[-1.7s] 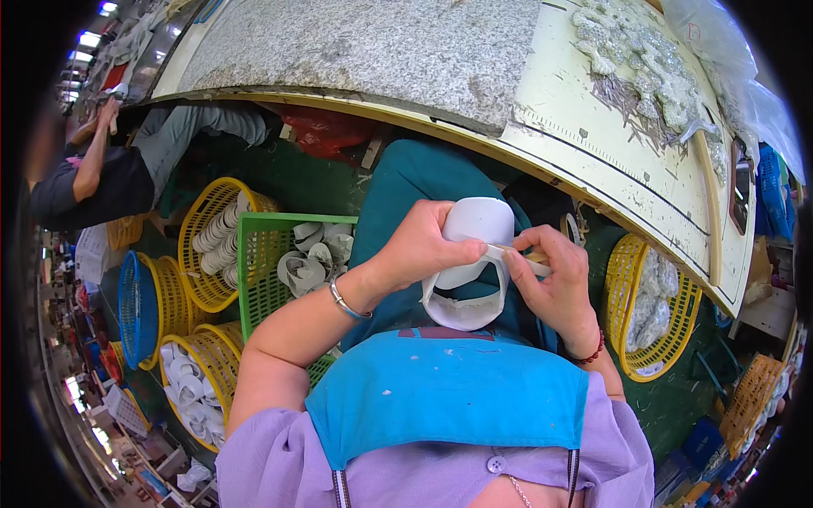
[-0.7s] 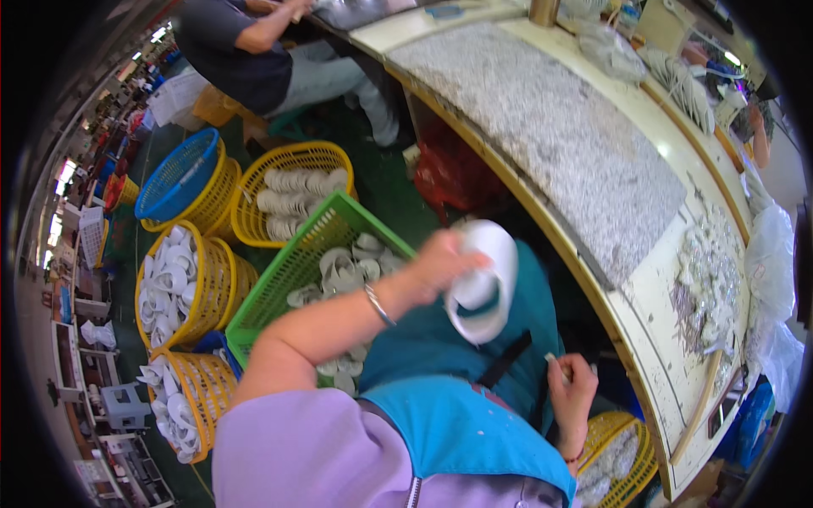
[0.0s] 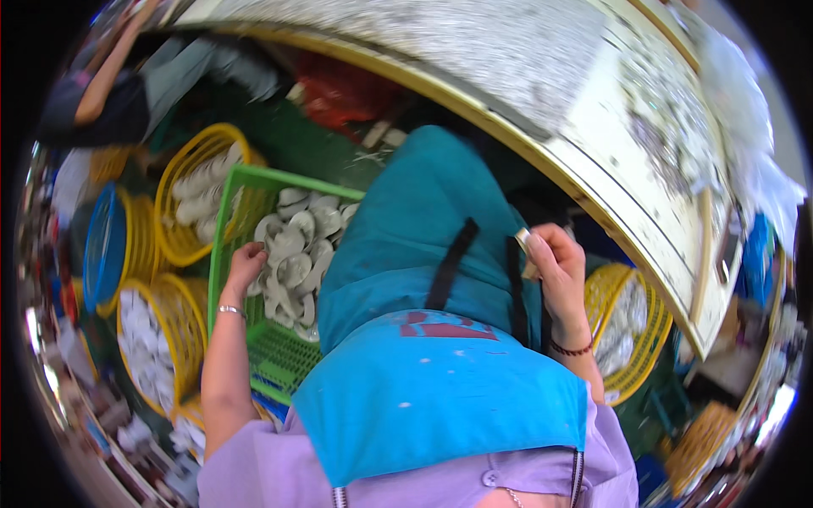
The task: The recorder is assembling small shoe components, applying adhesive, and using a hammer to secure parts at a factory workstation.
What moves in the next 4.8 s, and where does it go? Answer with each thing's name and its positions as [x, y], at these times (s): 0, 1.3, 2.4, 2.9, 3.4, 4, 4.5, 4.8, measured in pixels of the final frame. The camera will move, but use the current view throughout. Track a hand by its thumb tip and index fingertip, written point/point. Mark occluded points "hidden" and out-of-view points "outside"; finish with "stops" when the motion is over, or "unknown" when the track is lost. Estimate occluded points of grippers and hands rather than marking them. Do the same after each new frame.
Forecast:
curled strip of double-sided tape: [525, 244] [528, 272] [537, 270] [527, 272] [514, 270] [556, 299] [571, 291] [617, 279]
crumpled tan tape backing: hidden [611, 310] [624, 327] [565, 282] [526, 282] [577, 314] [548, 320] [570, 307]
left hand: [263, 255]/[262, 245] [493, 259]/[495, 256] [499, 274]/[521, 261] [508, 277]/[508, 274] [500, 277]/[496, 274] [518, 254]/[529, 248] [574, 291]/[593, 275] [505, 264]/[526, 253]
right hand: [528, 240]/[523, 246] [661, 316]/[655, 307] [669, 337]/[662, 326] [553, 282]/[568, 260] [510, 283]/[519, 288] [560, 302]/[551, 308] [573, 302]/[564, 302] [614, 282]/[607, 282]

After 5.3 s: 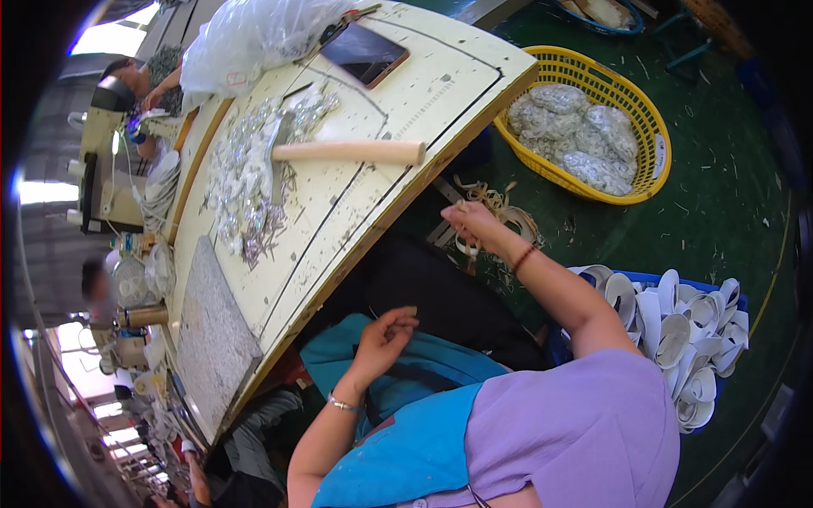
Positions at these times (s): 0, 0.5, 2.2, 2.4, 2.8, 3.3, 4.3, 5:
curled strip of double-sided tape: [462, 229] [427, 293] [367, 339] [388, 332] [398, 343] [411, 321] [456, 313] [417, 296]
crumpled tan tape backing: [471, 242] [424, 256] hidden hidden hidden hidden [442, 279] [502, 148]
left hand: [408, 332]/[410, 309] [428, 300]/[430, 277] [308, 347]/[329, 347] [323, 342]/[342, 344] [350, 341]/[366, 344] [373, 338]/[386, 341] [428, 287]/[431, 291] [393, 299]/[400, 289]
right hand: [444, 214]/[443, 217] [409, 257]/[395, 265] [521, 116]/[520, 109] [506, 84]/[497, 82] [448, 124]/[441, 120] [478, 142]/[479, 139] [441, 249]/[439, 255] [452, 123]/[451, 120]

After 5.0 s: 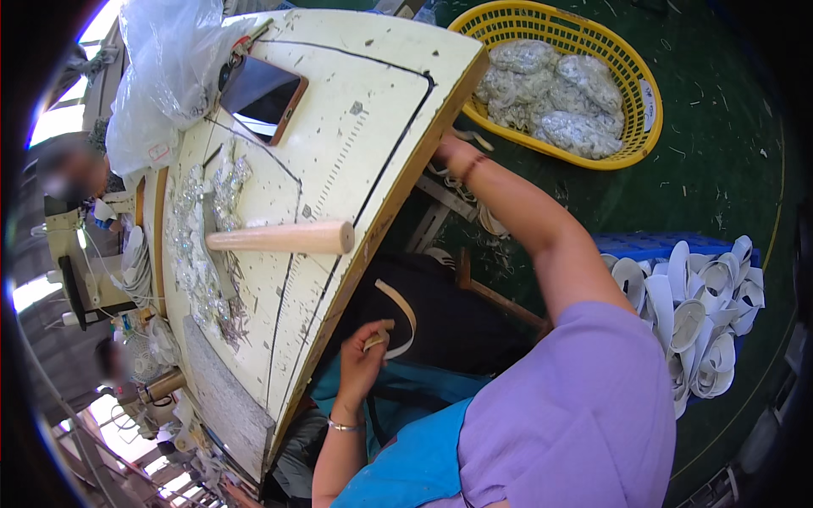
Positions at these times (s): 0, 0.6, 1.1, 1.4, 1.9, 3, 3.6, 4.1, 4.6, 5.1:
curled strip of double-sided tape: [409, 324] [432, 328] [429, 328] [433, 330] [447, 310] [263, 116] [260, 125] stops
left hand: [385, 337]/[390, 324] [400, 348]/[406, 330] [403, 350]/[410, 331] [402, 351]/[407, 332] [412, 333]/[417, 313] [386, 401]/[389, 385] [380, 396]/[387, 383] [407, 382]/[416, 368] [421, 379]/[432, 361] [435, 370]/[447, 354]
right hand: [406, 123]/[405, 118] [386, 116]/[384, 111] [394, 142]/[393, 137] [403, 162]/[403, 157] [407, 210]/[406, 204] [263, 78]/[281, 49] [674, 180]/[676, 165] [654, 308]/[685, 296] [672, 328]/[711, 325] [616, 320]/[668, 306]

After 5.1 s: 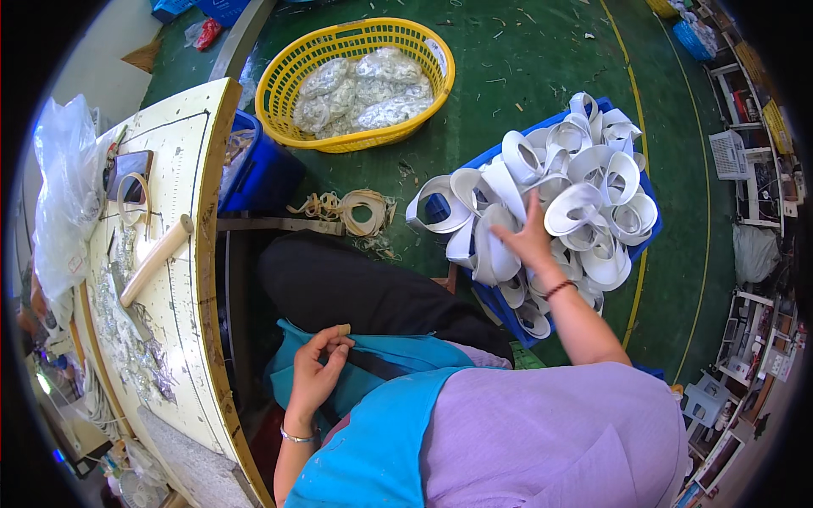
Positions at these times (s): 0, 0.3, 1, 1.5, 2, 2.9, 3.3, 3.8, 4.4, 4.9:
bunch of white shoe uppers: hidden hidden [533, 193] [543, 218] [533, 219] [587, 208] [616, 189] [633, 74] [67, 295] [111, 357]
left hand: [343, 349]/[345, 329] [339, 348]/[341, 330] [339, 346]/[342, 328] [334, 349]/[337, 332] [339, 347]/[342, 330] [327, 362]/[328, 344] [321, 375]/[320, 354] [319, 379]/[316, 363] [322, 356]/[322, 345] [319, 347]/[327, 338]
right hand: [497, 228]/[538, 187] [507, 224]/[544, 185] [526, 189]/[541, 171] [534, 223]/[544, 168] [528, 214]/[536, 190] [596, 202]/[601, 188] [640, 183]/[640, 165] [571, 102]/[557, 62] [38, 312]/[31, 286] [96, 391]/[69, 356]

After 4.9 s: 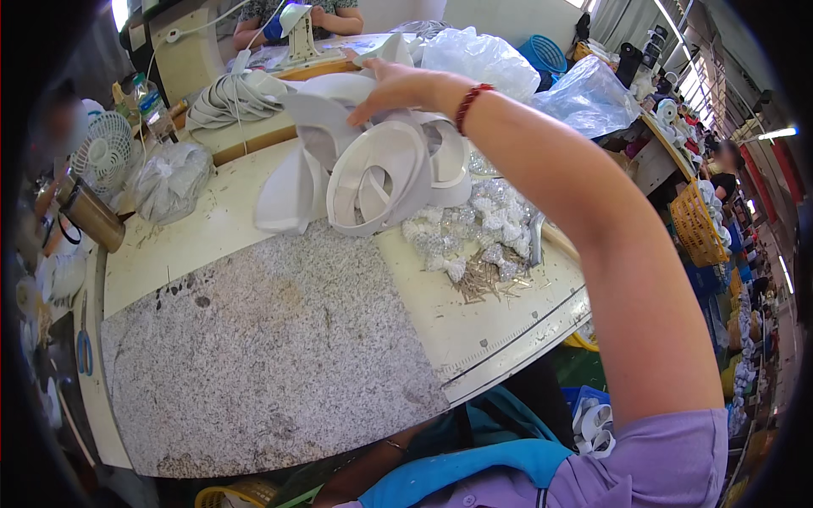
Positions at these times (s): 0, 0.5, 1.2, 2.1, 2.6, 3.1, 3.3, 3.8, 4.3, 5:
bunch of white shoe uppers: [371, 152] [398, 158] stops
white shoe upper: hidden hidden [487, 395] [463, 405] [481, 386] [620, 443] [615, 462] [616, 477] hidden hidden
left hand: [446, 391]/[451, 392] [460, 405]/[464, 396] [548, 327]/[571, 312] [517, 345]/[536, 321] [530, 324]/[548, 312] [543, 314]/[562, 304] [543, 312]/[563, 303] [542, 306]/[562, 298] stops
right hand: [353, 125]/[368, 74] [599, 303]/[585, 272] [499, 388]/[496, 388] [478, 411]/[476, 409] [495, 391]/[494, 393] [605, 444]/[612, 444] [595, 460]/[615, 459] [600, 476]/[605, 475] [562, 466]/[590, 463] [577, 464]/[582, 464]

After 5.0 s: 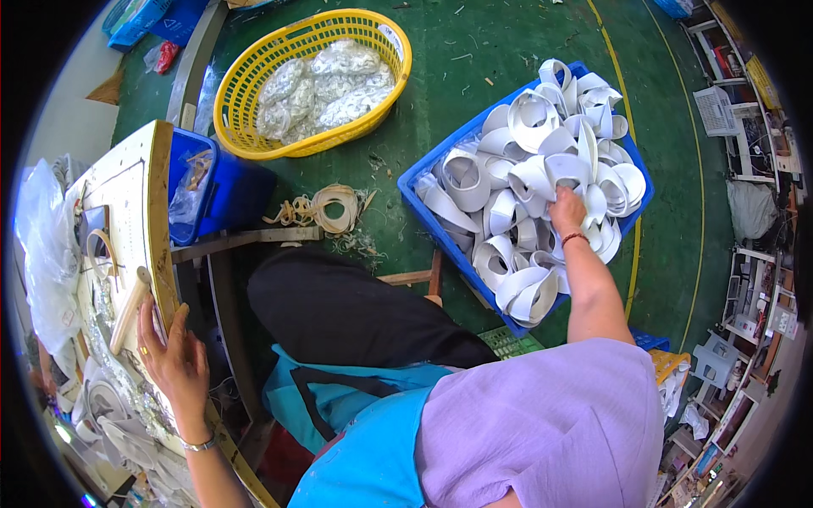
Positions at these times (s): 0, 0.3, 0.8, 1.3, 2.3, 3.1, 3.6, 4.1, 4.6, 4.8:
bunch of white shoe uppers: [565, 178] [581, 177] [615, 149] [366, 13] [68, 338] stops
bunch of white shoe uppers: hidden hidden hidden hidden hidden [559, 229] [573, 233] [544, 204] [541, 220] [545, 224]
left hand: [181, 343]/[175, 307] [179, 336]/[173, 304] [189, 324]/[183, 297] [229, 378]/[206, 345] [220, 403]/[189, 377] [187, 405]/[169, 386] [184, 404]/[166, 386] [182, 406]/[165, 387] [184, 403]/[167, 383] [185, 401]/[168, 381]
right hand: [549, 202]/[555, 195] [577, 191]/[584, 182] [609, 182]/[613, 170] [403, 111]/outside [94, 331]/[67, 319] [522, 296]/[509, 259] [576, 228]/[621, 216] [515, 226]/[565, 214] [555, 212]/[564, 210] [573, 204]/[581, 202]

